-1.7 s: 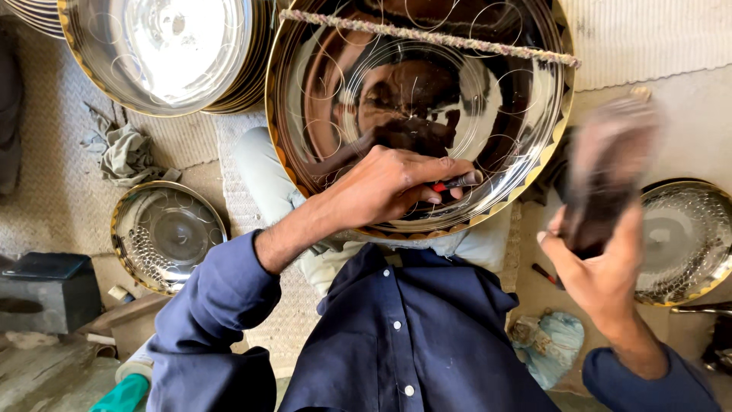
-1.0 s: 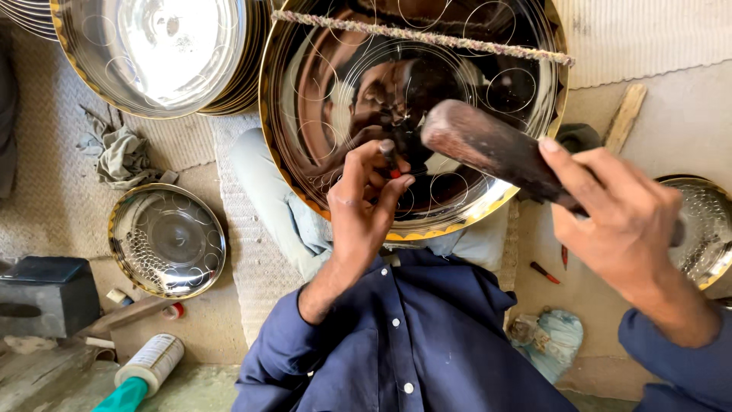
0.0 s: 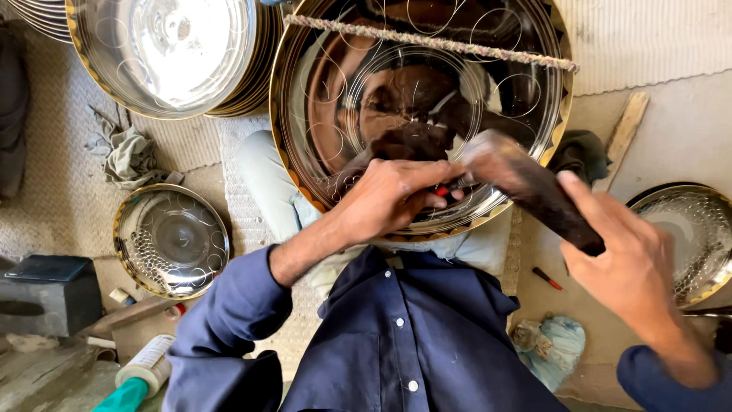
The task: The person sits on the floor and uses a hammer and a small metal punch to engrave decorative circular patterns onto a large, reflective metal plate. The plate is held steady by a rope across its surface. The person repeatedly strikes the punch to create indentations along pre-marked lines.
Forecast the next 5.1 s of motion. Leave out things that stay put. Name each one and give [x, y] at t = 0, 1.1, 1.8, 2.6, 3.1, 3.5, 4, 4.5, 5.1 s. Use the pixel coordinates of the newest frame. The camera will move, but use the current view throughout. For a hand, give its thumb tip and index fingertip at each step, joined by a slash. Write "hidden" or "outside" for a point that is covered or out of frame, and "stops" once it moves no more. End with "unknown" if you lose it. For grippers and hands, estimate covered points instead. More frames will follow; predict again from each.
dark wooden mallet bar: [547, 200] [579, 282] [631, 296] [572, 242] [605, 237] [601, 250] [519, 233] [534, 258] [569, 251]
metal punch with red band: [450, 188] [470, 224] [463, 203] [435, 186] [416, 174] [441, 188] [448, 199] [459, 209] [453, 211]
left hand: [432, 200]/[465, 166] [446, 223]/[503, 224] [439, 206]/[489, 190] outside [415, 196]/[432, 151] [427, 208]/[460, 173] [431, 212]/[474, 185] [439, 220]/[490, 208] [433, 216]/[481, 206]
right hand: [564, 231]/[595, 167] [526, 278]/[575, 267] [571, 275]/[680, 296] [507, 257]/[539, 229] [519, 282]/[579, 247] [530, 281]/[591, 246] [521, 269]/[547, 240] [507, 278]/[557, 259] [528, 262]/[599, 241]

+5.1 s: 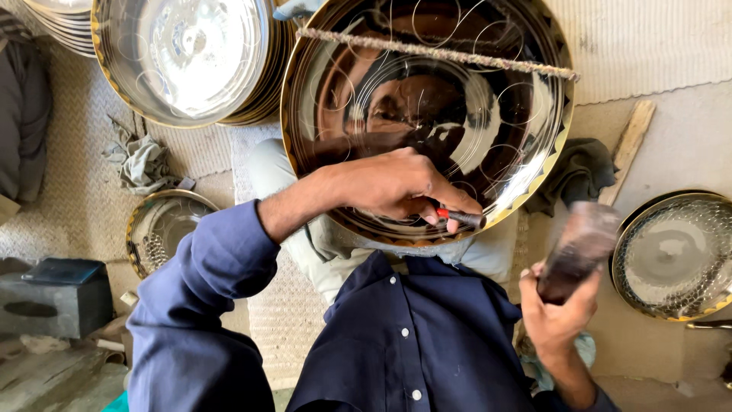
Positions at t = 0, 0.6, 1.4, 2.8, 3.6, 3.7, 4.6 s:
dark wooden mallet bar: [574, 256] [594, 149] [499, 153] [521, 147] [548, 225] [508, 239] [596, 188]
metal punch with red band: [456, 216] [420, 169] [384, 178] [389, 174] [438, 197] [440, 205] [415, 177]
left hand: [436, 221]/[484, 211] [408, 186]/[422, 146] [397, 187]/[377, 159] [398, 192]/[384, 150] [418, 211]/[459, 176] [422, 220]/[463, 190] [408, 199]/[423, 152]
right hand: [533, 268]/[604, 247] [555, 208]/[594, 139] [575, 185]/[500, 131] [550, 199]/[546, 128] [520, 267]/[568, 208] [523, 278]/[535, 229] [555, 232]/[616, 173]

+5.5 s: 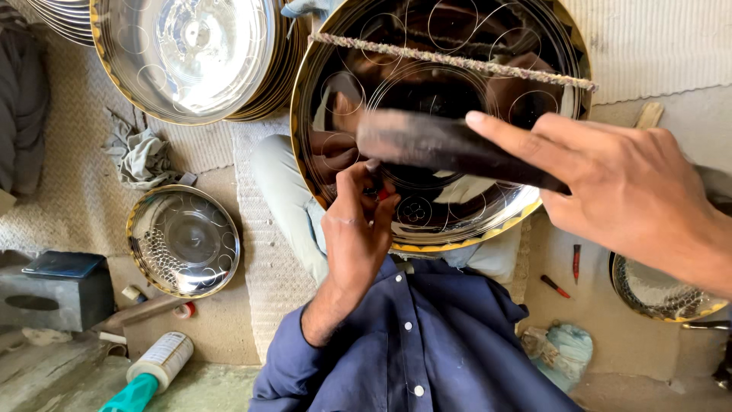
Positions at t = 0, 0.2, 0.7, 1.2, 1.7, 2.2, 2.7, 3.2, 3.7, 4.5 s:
dark wooden mallet bar: [509, 154] [508, 151] [536, 181] [527, 247] [536, 247] [540, 216] [527, 176] [511, 179] [537, 207] [609, 234]
metal punch with red band: [379, 185] [379, 185] [426, 186] [454, 223] [443, 194] [437, 200] [412, 186] [404, 189] [436, 197] [442, 207]
left hand: [392, 194]/[370, 167] [394, 195]/[371, 168] [422, 210]/[433, 160] [431, 236]/[478, 207] [426, 222]/[459, 182] [426, 221]/[448, 176] [412, 211]/[414, 165] [411, 210]/[400, 171] [423, 220]/[446, 179] [420, 223]/[462, 188]
right hand: [570, 177]/[490, 124] [567, 177]/[486, 122] [561, 230]/[555, 144] [520, 285]/[556, 235] [524, 278]/[565, 237] [549, 259]/[565, 195] [561, 224]/[545, 143] [563, 212]/[522, 155] [558, 256]/[564, 186] [556, 272]/[629, 214]

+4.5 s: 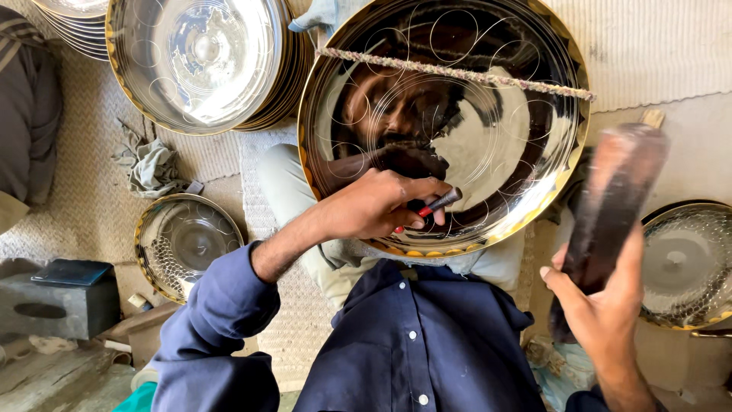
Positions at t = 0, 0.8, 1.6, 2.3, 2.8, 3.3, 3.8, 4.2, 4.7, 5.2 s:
dark wooden mallet bar: [603, 229] [589, 200] [537, 207] [528, 194] [511, 146] [546, 94] [534, 160] [572, 220] [560, 230] [512, 169]
metal punch with red band: [437, 204] [423, 190] [430, 189] [420, 189] [392, 187] [395, 187] [421, 187] [454, 208] [418, 191] [400, 194]
left hand: [415, 220]/[456, 184] [416, 215]/[435, 173] [423, 212]/[437, 162] [414, 210]/[425, 164] [403, 204]/[387, 166] [406, 203]/[388, 166] [421, 211]/[423, 167] [434, 229]/[470, 191] [424, 211]/[425, 167] [406, 211]/[394, 167]
right hand: [551, 268]/[621, 209] [553, 244]/[603, 171] [560, 252]/[558, 186] [573, 225]/[533, 167] [562, 179]/[501, 108] [565, 161]/[585, 59] [569, 214]/[555, 132] [546, 270]/[588, 201] [547, 269]/[587, 220] [548, 210]/[520, 131]

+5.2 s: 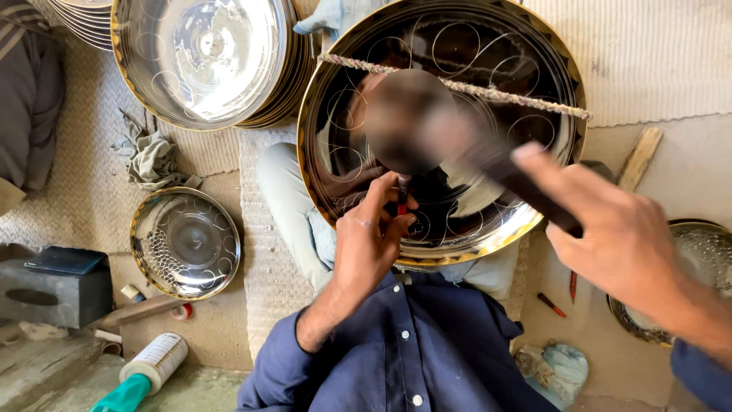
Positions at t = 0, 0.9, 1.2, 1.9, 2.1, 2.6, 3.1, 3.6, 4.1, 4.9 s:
dark wooden mallet bar: [515, 181] [493, 114] [504, 158] [548, 195] [566, 219] [534, 200] [526, 174] [507, 150] [480, 125] [549, 188]
metal punch with red band: [403, 199] [381, 202] [385, 200] [437, 203] [453, 213] [401, 200] [395, 202] [385, 200] [385, 201] [436, 200]
left hand: [407, 217]/[397, 172] [402, 214]/[369, 192] [404, 212]/[373, 195] [435, 224]/[444, 176] [432, 230]/[468, 190] [413, 215]/[391, 173] [406, 215]/[385, 175] [406, 210]/[372, 193] [408, 211]/[374, 196] [436, 222]/[440, 173]
right hand: [548, 223]/[526, 145] [553, 160]/[490, 78] [551, 174]/[468, 132] [581, 248]/[563, 161] [569, 274]/[585, 193] [572, 239]/[551, 169] [571, 195]/[488, 150] [557, 172]/[455, 122] [547, 164]/[462, 91] [592, 234]/[570, 158]

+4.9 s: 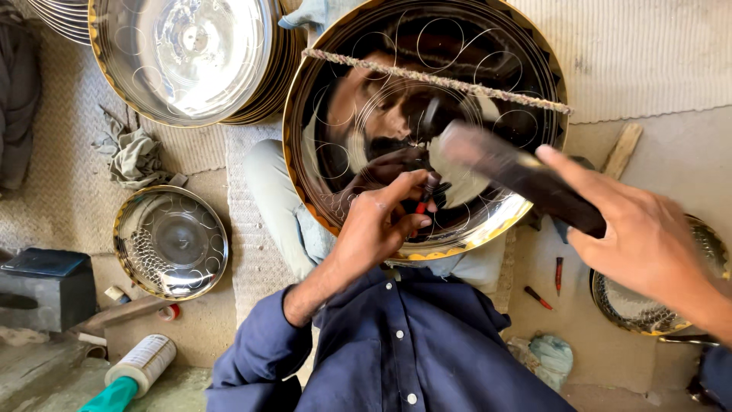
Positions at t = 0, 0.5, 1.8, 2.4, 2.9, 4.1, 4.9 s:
dark wooden mallet bar: [535, 185] [573, 231] [645, 269] [549, 280] [587, 297] [601, 265] [554, 182]
metal punch with red band: [424, 198] [461, 224] [461, 220] [470, 250] [467, 254] [473, 234] [414, 194]
left hand: [425, 220]/[428, 172] [437, 237]/[480, 209] [454, 240]/[486, 200] [438, 247]/[502, 241] [433, 253]/[497, 250] [449, 241]/[500, 223] [426, 210]/[411, 172]
right hand: [577, 230]/[555, 156] [550, 279]/[587, 217] [572, 284]/[662, 249] [531, 299]/[574, 274] [536, 295]/[577, 284] [547, 282]/[605, 257] [567, 224]/[589, 166]

